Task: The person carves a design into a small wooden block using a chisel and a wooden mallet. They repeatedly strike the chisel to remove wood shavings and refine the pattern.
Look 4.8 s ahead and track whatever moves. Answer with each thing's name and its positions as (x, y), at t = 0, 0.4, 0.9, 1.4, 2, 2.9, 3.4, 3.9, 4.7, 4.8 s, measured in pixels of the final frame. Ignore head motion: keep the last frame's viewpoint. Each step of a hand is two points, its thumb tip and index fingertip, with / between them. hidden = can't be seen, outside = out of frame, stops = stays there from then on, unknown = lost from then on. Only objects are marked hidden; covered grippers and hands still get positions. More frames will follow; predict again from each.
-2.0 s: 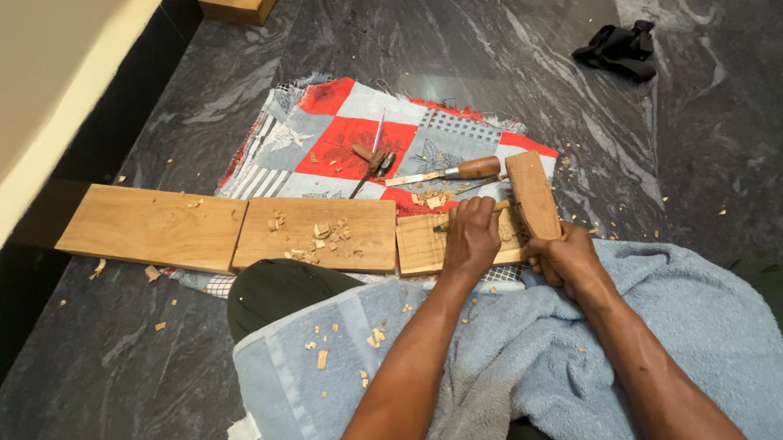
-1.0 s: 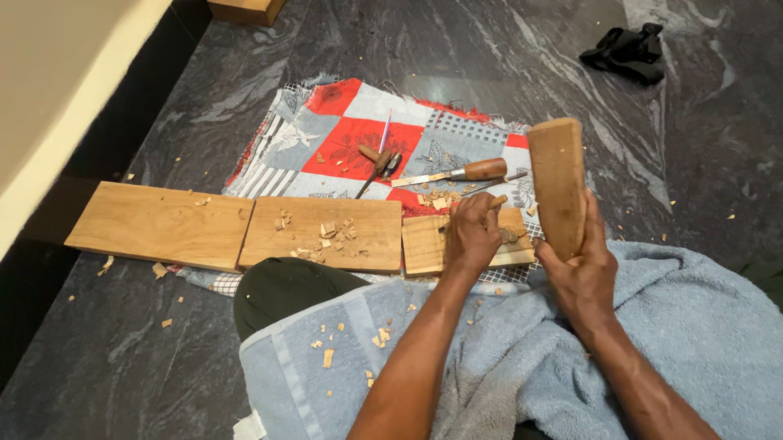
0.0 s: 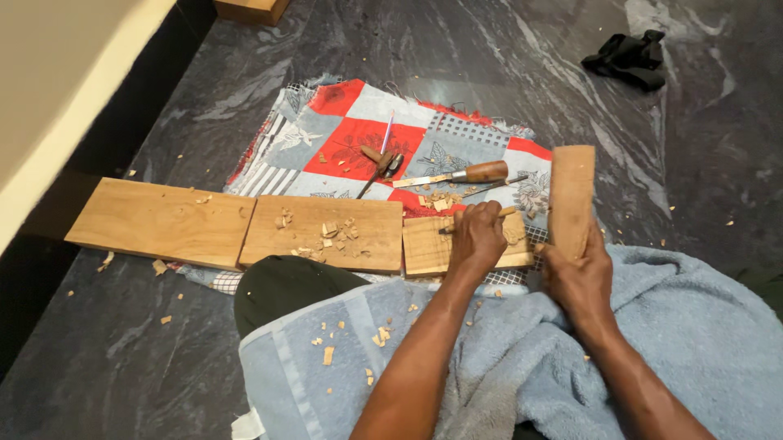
wooden mallet: (570, 208) (553, 207) (590, 196) (575, 201) (571, 203) (600, 194) (555, 209) (542, 210) (569, 189) (581, 189)
thin carving chisel: (478, 219) (473, 217) (471, 193) (482, 217) (480, 214) (480, 214) (481, 216) (477, 213) (437, 194) (394, 182)
left hand: (495, 218)/(496, 218) (491, 214)/(491, 214) (488, 188)/(495, 184) (502, 214)/(503, 216) (500, 211)/(500, 214) (499, 211)/(500, 208) (499, 214)/(502, 212) (497, 212)/(500, 207) (450, 187)/(454, 183) (409, 170)/(416, 179)
right hand: (536, 253)/(559, 218) (535, 252)/(568, 203) (553, 233)/(579, 209) (543, 239)/(568, 207) (543, 242)/(571, 203) (553, 238)/(581, 209) (536, 251)/(557, 215) (528, 249)/(556, 209) (537, 239)/(575, 190) (554, 235)/(575, 203)

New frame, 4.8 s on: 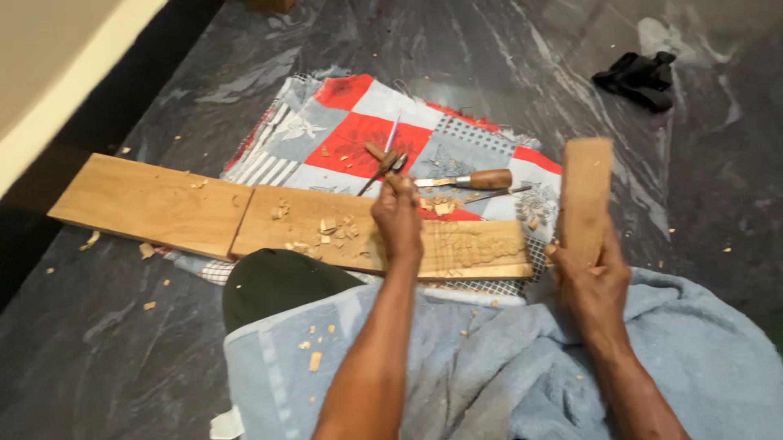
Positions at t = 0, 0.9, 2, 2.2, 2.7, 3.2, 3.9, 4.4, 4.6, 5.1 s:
wooden mallet: (585, 207) (539, 244) (551, 238) (593, 212) (577, 217) (584, 200) (653, 145) (548, 231) (537, 235) (533, 235)
thin carving chisel: (395, 185) (481, 221) (482, 220) (481, 219) (481, 221) (477, 216) (468, 211) (444, 183) (495, 206) (482, 214)
left hand: (411, 174)/(418, 183) (506, 220)/(504, 216) (505, 219)/(506, 212) (506, 218)/(504, 214) (505, 220)/(504, 217) (499, 212)/(502, 205) (487, 201)/(490, 192) (460, 172)/(465, 173) (518, 210)/(525, 205) (502, 213)/(506, 202)
right hand: (554, 251)/(578, 221) (528, 264)/(527, 255) (534, 260)/(541, 246) (546, 251)/(570, 223) (537, 254)/(555, 227) (544, 246)/(569, 216) (575, 201)/(645, 162) (532, 268)/(538, 253) (523, 277)/(527, 259) (524, 277)/(528, 256)

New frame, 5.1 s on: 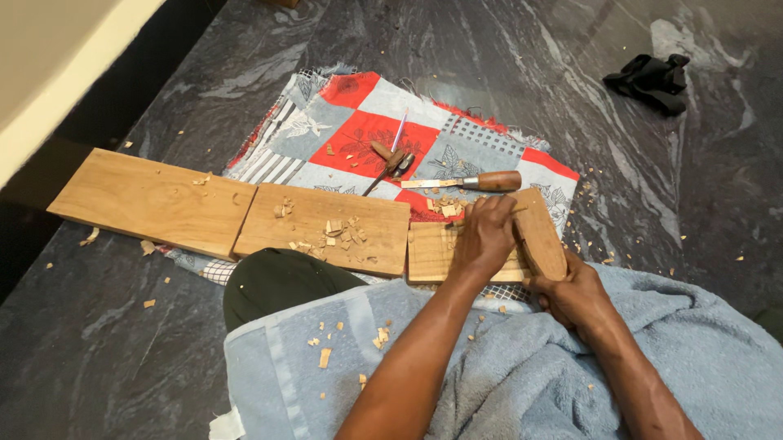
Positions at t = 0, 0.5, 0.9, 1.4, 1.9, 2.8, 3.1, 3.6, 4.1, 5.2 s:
wooden mallet: (540, 238) (538, 238) (556, 236) (573, 229) (570, 232) (601, 183) (581, 178) (544, 236) stops
thin carving chisel: (488, 216) (488, 216) (489, 220) (490, 220) (489, 222) (481, 207) (473, 207) (430, 179) (492, 215) (490, 210)
left hand: (508, 215)/(512, 205) (505, 214)/(512, 203) (507, 217)/(516, 214) (507, 222)/(515, 218) (508, 222)/(515, 217) (500, 203)/(502, 194) (493, 200)/(498, 186) (451, 164)/(458, 162) (516, 213)/(522, 203) (514, 209)/(516, 197)
right hand: (529, 281)/(534, 260) (526, 280)/(534, 255) (539, 273)/(547, 257) (539, 264)/(553, 243) (537, 272)/(547, 246) (568, 231)/(612, 188) (560, 231)/(601, 181) (533, 278)/(540, 254) (527, 282)/(537, 254) (527, 282)/(537, 251)

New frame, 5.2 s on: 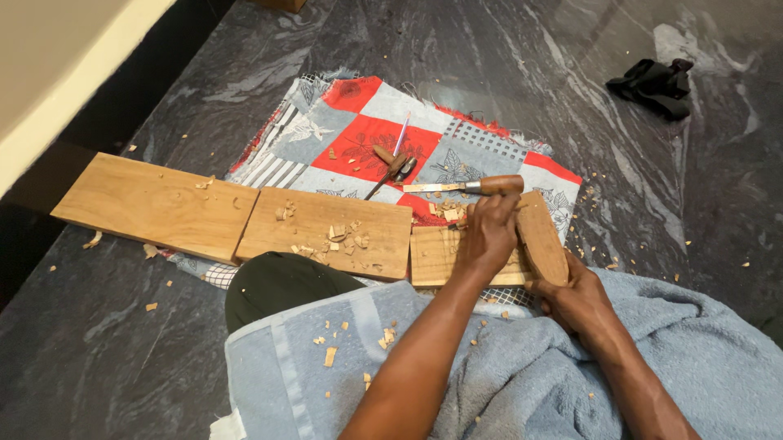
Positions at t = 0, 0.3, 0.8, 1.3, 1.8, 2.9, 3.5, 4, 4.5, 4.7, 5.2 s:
wooden mallet: (542, 242) (543, 243) (541, 242) (541, 243) (541, 243) (576, 221) (565, 194) (536, 196) (556, 223) (569, 224) (568, 224)
thin carving chisel: (491, 214) (495, 215) (489, 217) (490, 217) (489, 218) (489, 220) (483, 211) (473, 206) (477, 204) (499, 224) (488, 217)
left hand: (515, 213)/(517, 200) (522, 208)/(526, 199) (512, 210)/(518, 199) (512, 212)/(518, 201) (514, 214)/(519, 203) (513, 215)/(515, 213) (505, 204)/(508, 193) (490, 197)/(499, 188) (501, 194)/(505, 192) (529, 225)/(534, 214) (515, 213)/(520, 201)
right hand: (529, 285)/(539, 255) (530, 285)/(538, 253) (529, 285)/(538, 254) (529, 285)/(538, 253) (529, 284)/(539, 252) (550, 264)/(562, 233) (559, 247)/(585, 193) (552, 244)/(585, 181) (542, 261)/(550, 240) (549, 261)/(557, 239) (550, 260)/(558, 235)

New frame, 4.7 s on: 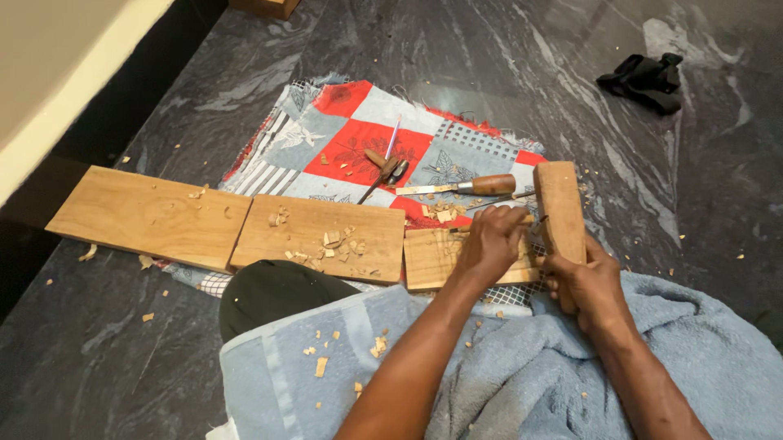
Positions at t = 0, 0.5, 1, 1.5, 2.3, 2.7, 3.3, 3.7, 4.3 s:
wooden mallet: (562, 224) (561, 223) (564, 221) (570, 215) (585, 206) (549, 219) (543, 226) (583, 217) (570, 220)
thin carving chisel: (492, 225) (481, 217) (485, 220) (484, 218) (484, 218) (484, 219) (483, 222) (512, 222) (484, 228)
left hand: (522, 225)/(526, 214) (508, 214)/(512, 202) (513, 215)/(516, 205) (513, 213)/(516, 200) (512, 214)/(515, 201) (508, 216)/(513, 201) (504, 216)/(511, 207) (534, 227)/(544, 212) (514, 222)/(514, 216)
right hand: (543, 261)/(551, 239) (543, 260)/(551, 235) (545, 262)/(554, 236) (549, 258)/(561, 231) (554, 251)/(573, 220) (548, 264)/(566, 213) (536, 272)/(547, 234) (557, 259)/(566, 236) (550, 263)/(563, 229)

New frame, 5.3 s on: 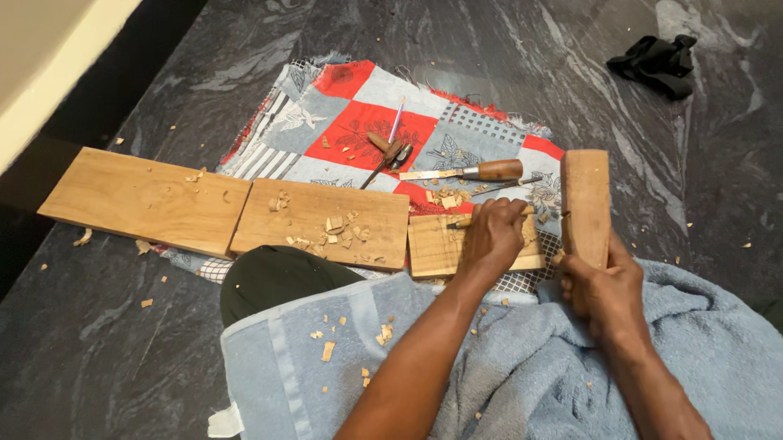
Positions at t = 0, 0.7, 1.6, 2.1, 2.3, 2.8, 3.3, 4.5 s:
wooden mallet: (586, 214) (550, 220) (619, 206) (595, 217) (596, 220) (593, 219) (563, 214) (614, 220)
thin carving chisel: (492, 218) (485, 213) (495, 217) (529, 237) (512, 226) (495, 220) (494, 222) (420, 179)
left hand: (519, 216)/(526, 205) (510, 209)/(517, 198) (521, 214)/(524, 208) (570, 266)/(576, 242) (541, 229)/(543, 226) (524, 214)/(520, 214) (518, 218)/(520, 217) (439, 168)/(452, 180)
right hand: (562, 259)/(574, 233) (552, 259)/(575, 213) (581, 245)/(603, 220) (572, 251)/(579, 233) (571, 253)/(579, 238) (567, 253)/(577, 238) (561, 259)/(590, 208) (584, 260)/(593, 243)

